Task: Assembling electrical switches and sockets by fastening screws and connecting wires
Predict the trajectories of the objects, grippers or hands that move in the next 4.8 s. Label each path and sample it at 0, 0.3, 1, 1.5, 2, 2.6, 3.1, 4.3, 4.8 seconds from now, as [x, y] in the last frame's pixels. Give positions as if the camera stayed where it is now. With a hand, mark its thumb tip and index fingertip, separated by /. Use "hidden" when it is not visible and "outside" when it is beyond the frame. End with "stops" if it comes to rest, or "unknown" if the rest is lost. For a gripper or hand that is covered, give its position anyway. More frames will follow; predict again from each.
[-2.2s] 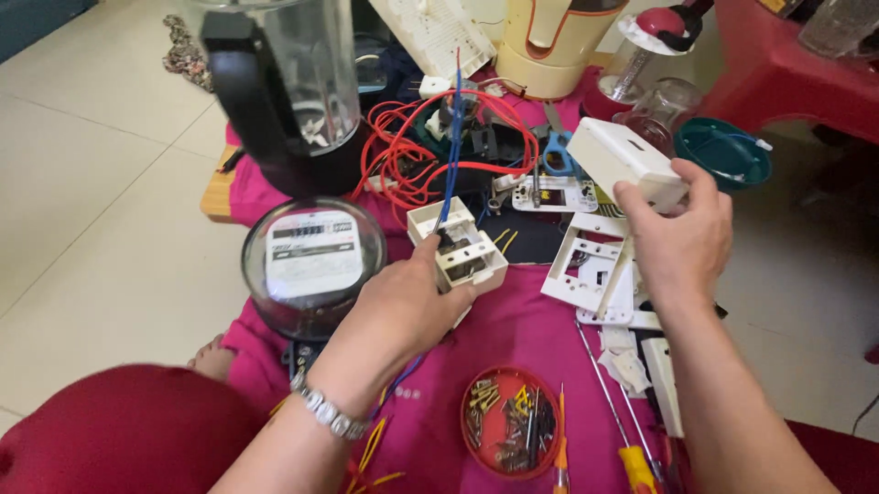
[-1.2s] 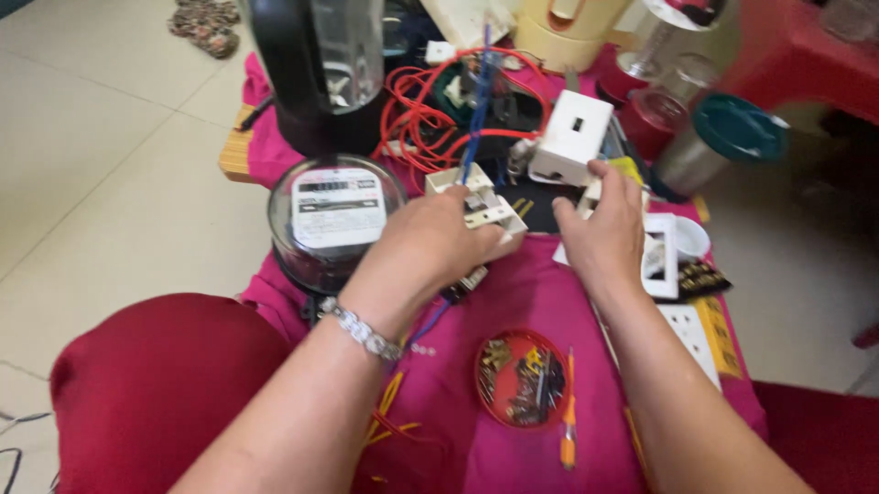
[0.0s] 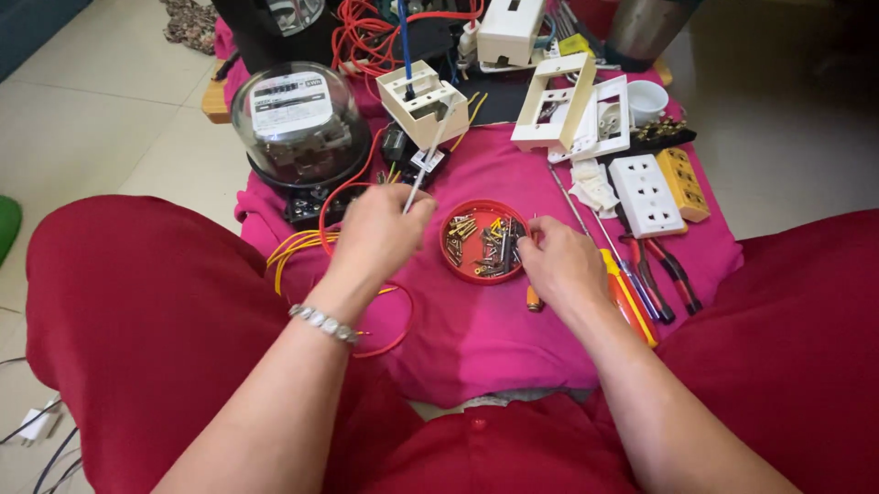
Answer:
long red-handled screwdriver: [412, 199] [440, 213] [443, 207] [454, 196] [484, 203] [502, 198] [513, 195] [523, 200] [485, 202]
black breaker with yellow and blue wires: [424, 162] [424, 162] [424, 162] [424, 162] [424, 162] [420, 164] [423, 166] [370, 177] [362, 160]
left hand: [433, 210]/[435, 208] [457, 227]/[448, 223] [460, 212]/[444, 224] [465, 170]/[486, 169] [443, 186]/[435, 175] [411, 192]/[392, 175] [402, 200]/[402, 190] [334, 172]/[338, 194] [323, 157]/[331, 155]
right hand: [526, 247]/[527, 235] [532, 245]/[531, 233] [502, 237]/[534, 214] [449, 241]/[457, 225] [473, 228]/[476, 225] [487, 214]/[493, 215] [500, 209]/[507, 210] [538, 206]/[526, 215] [497, 211]/[486, 212]

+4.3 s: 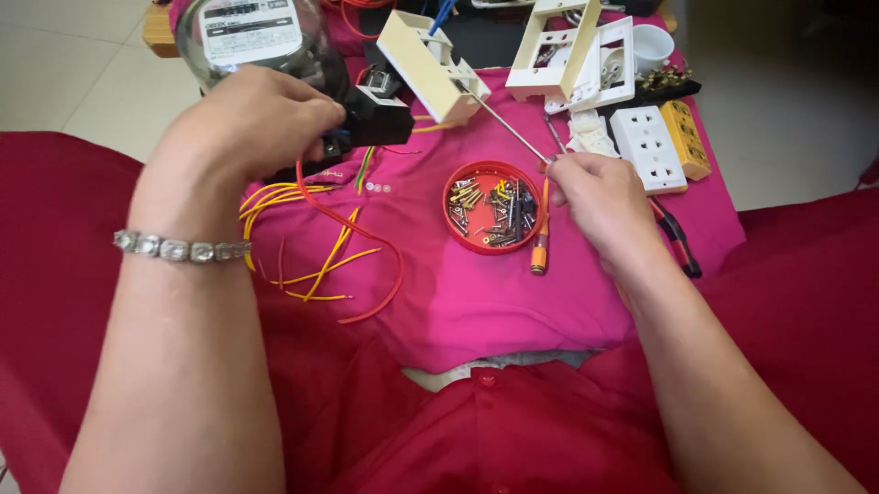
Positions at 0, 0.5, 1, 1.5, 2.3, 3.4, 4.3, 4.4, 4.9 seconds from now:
long red-handled screwdriver: [543, 159] [500, 159] [518, 157] [529, 156] [467, 131] [588, 195] [610, 189] [616, 187] [593, 200]
black breaker with yellow and blue wires: [374, 119] [364, 99] [293, 88] [255, 59] [237, 63] [456, 149] [464, 144] [463, 146] [454, 131]
small orange tester screwdriver: [541, 229] [541, 229] [541, 229] [541, 229] [541, 229] [541, 229] [604, 194] [610, 194] [600, 205]
left hand: [330, 112]/[335, 140] [318, 93]/[327, 94] [236, 64]/[241, 81] [187, 34]/[190, 56] [165, 64]/[184, 62] [430, 179]/[424, 154] [443, 179]/[448, 161] [446, 185]/[449, 162] [430, 164]/[426, 140]
right hand: [560, 165]/[543, 177] [515, 169]/[500, 171] [536, 166]/[524, 158] [547, 160]/[532, 167] [464, 146]/[469, 139] [581, 209]/[586, 207] [588, 215]/[612, 204] [595, 220]/[618, 212] [606, 221]/[588, 189]

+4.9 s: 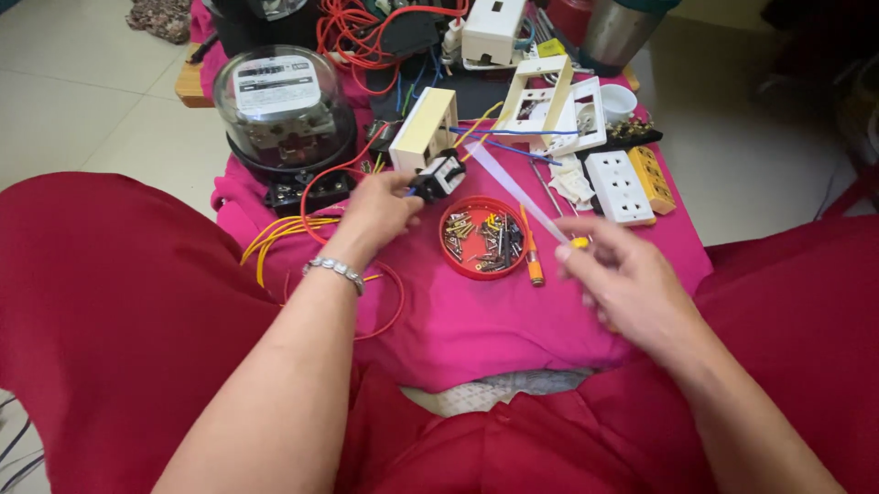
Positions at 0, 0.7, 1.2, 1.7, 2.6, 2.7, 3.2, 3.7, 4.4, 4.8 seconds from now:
long red-handled screwdriver: [558, 235] [503, 242] [498, 254] [496, 261] [492, 255] [493, 255] [501, 243] stops
left hand: [419, 206]/[415, 185] [407, 209]/[411, 186] [404, 209]/[414, 186] [402, 203]/[416, 182] [406, 207]/[419, 194] [407, 207]/[420, 193] [399, 197]/[417, 182] [399, 194]/[410, 171] [393, 194]/[406, 175] [376, 196]/[390, 184]
right hand: [569, 252]/[554, 226] [514, 262]/[501, 239] [513, 254]/[497, 245] [508, 253]/[485, 250] [505, 264]/[493, 248] [505, 265]/[492, 247] [519, 260]/[506, 239] [511, 258]/[497, 254] [510, 272]/[500, 246] [515, 268]/[506, 246]

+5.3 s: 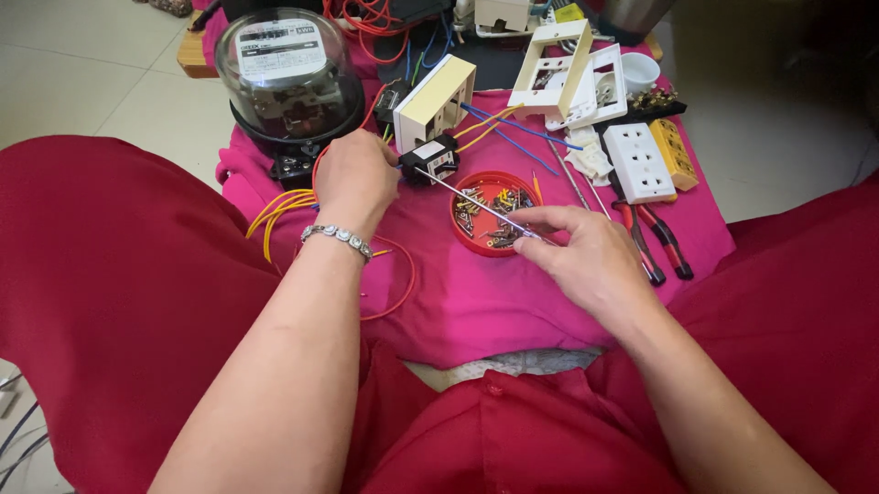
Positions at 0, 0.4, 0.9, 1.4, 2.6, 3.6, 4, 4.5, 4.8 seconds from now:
black breaker with yellow and blue wires: [430, 159] [431, 160] [431, 159] [431, 160] [433, 157] [434, 157] [434, 161] [433, 147] [432, 132]
left hand: [385, 175]/[398, 168] [389, 180]/[399, 168] [394, 178]/[400, 168] [397, 177]/[398, 159] [392, 165]/[400, 153] [390, 169]/[406, 157] [409, 171]/[410, 162] [411, 145]/[410, 147] [404, 128]/[407, 132]

